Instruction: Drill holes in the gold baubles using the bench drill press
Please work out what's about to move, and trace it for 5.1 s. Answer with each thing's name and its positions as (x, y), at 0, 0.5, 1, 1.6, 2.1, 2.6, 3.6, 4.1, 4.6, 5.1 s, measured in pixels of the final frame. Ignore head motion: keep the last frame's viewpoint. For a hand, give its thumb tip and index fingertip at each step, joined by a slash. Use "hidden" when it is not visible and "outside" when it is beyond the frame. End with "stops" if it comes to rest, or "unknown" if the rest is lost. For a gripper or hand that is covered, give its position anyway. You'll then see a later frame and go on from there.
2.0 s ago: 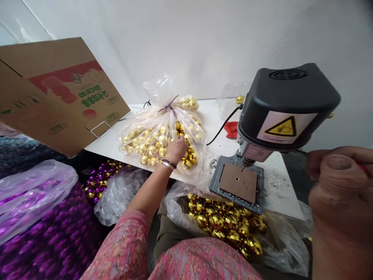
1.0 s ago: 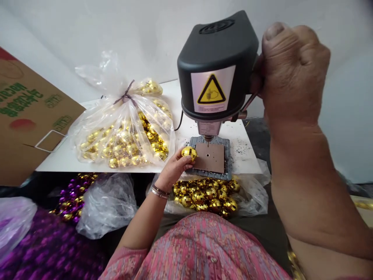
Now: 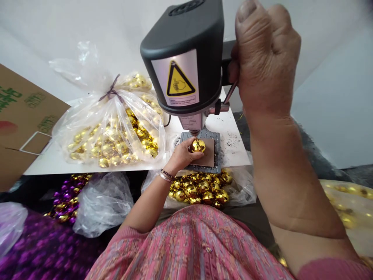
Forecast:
gold bauble: (198, 146) (199, 147) (199, 146) (200, 147) (195, 154) hidden hidden hidden hidden hidden
gold bauble: hidden hidden hidden hidden hidden hidden (167, 158) (188, 152) (192, 148) (196, 146)
drill press lever with red knob: (234, 84) (233, 111) (234, 129) (232, 132) (235, 108) (234, 109) (232, 110) (233, 106) (234, 84) (233, 86)
left hand: (204, 154)/(201, 141) (204, 154)/(202, 142) (204, 154)/(202, 142) (204, 154)/(202, 143) (198, 163)/(196, 147) (160, 150)/(164, 143) (164, 162)/(169, 146) (192, 159)/(186, 147) (196, 154)/(191, 143) (198, 152)/(198, 141)
right hand: outside/(251, 39) (227, 107)/(232, 117) (217, 135)/(223, 139) (217, 142)/(222, 146) (234, 78)/(239, 100) (236, 91)/(240, 104) (232, 98)/(237, 107) (234, 71)/(236, 100) (228, 8)/(250, 47) (226, 9)/(253, 43)

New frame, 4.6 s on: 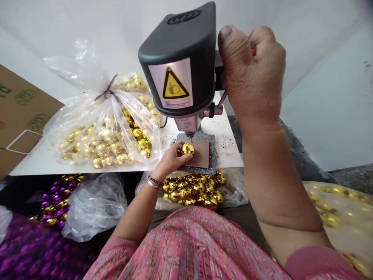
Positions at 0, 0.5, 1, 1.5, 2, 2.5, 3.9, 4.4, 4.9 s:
gold bauble: (188, 149) (191, 148) (194, 147) (195, 148) (195, 148) (196, 149) hidden hidden hidden
drill press lever with red knob: (227, 89) (226, 91) (228, 91) (228, 116) (226, 128) (225, 131) (230, 88) stops
left hand: (192, 155)/(187, 144) (193, 154)/(194, 143) (197, 155)/(196, 144) (198, 156)/(197, 145) (198, 156)/(197, 147) (199, 156)/(197, 147) (181, 200)/(181, 184) (178, 214)/(180, 218) (174, 223)/(176, 227)
right hand: (220, 21)/(241, 57) (219, 23)/(244, 54) (226, 28)/(245, 56) (215, 117)/(224, 122) (213, 130)/(220, 134) (215, 138)/(220, 139) (235, 168)/(231, 154) unknown

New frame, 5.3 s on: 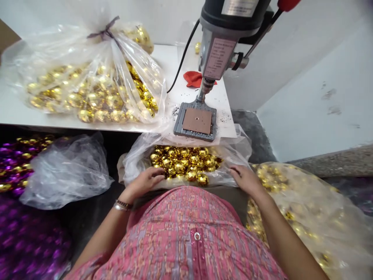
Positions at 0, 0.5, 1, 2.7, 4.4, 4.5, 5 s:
gold bauble: hidden hidden hidden hidden (134, 114) (132, 112) (170, 139)
left hand: (163, 176)/(165, 172) (181, 186)/(183, 179) (183, 190)/(181, 193) (174, 153)/(179, 151) (139, 119)/(130, 107) (142, 115)/(131, 105) (165, 132)/(171, 133)

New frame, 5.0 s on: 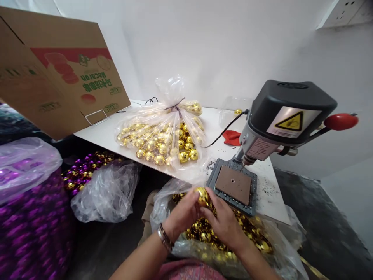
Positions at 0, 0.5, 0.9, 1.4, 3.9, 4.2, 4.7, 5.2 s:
gold bauble: (202, 196) (216, 234) (219, 223) (226, 173) (237, 176) stops
drill press lever with red knob: (318, 134) (318, 134) (318, 134) (318, 134) (316, 155) (308, 165) (304, 167) (298, 167)
left hand: (200, 190)/(205, 190) (217, 230)/(216, 230) (225, 227)/(220, 214) (232, 178)/(228, 171) (240, 184)/(237, 171) stops
right hand: (203, 206)/(203, 186) (221, 236)/(217, 223) (222, 239)/(220, 222) (215, 246)/(214, 242) (324, 143)/(330, 159) (313, 163)/(301, 161) (308, 171)/(291, 158) (302, 173)/(287, 162)

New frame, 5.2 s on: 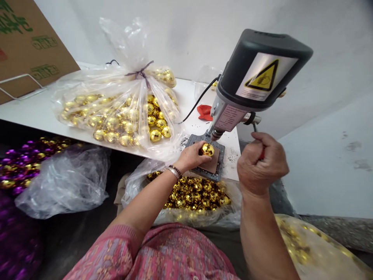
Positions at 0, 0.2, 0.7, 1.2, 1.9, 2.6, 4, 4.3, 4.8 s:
gold bauble: hidden hidden hidden hidden (172, 145) (200, 146) (206, 150) stops
drill press lever with red knob: (258, 136) (271, 125) (276, 122) (273, 126) (276, 110) (269, 102) (255, 131) (253, 133) (248, 138)
left hand: (210, 158)/(208, 147) (208, 160)/(208, 147) (191, 188)/(195, 166) (164, 133)/(169, 129) (168, 137)/(177, 140) (206, 150)/(202, 148) (209, 158)/(208, 147) stops
right hand: (260, 142)/(249, 133) (285, 119)/(269, 110) (290, 113)/(273, 101) (283, 120)/(273, 102) (295, 86)/(280, 81) (294, 76)/(287, 82) (261, 137)/(253, 129) (259, 142)/(254, 132) (251, 148)/(245, 141)

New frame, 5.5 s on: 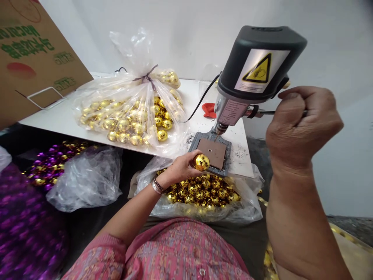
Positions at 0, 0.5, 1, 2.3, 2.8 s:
gold bauble: hidden hidden (167, 131) (209, 146) (212, 146)
drill press lever with red knob: (279, 113) (278, 113) (277, 114) (276, 95) (284, 98)
left hand: (203, 173)/(204, 157) (161, 130)/(164, 126) (173, 134)/(169, 126) (213, 151)/(211, 142) (216, 153)/(214, 142)
right hand: (294, 96)/(280, 94) (292, 100)/(280, 91) (288, 103)/(277, 92) (308, 56)/(289, 66) (307, 67)/(285, 71)

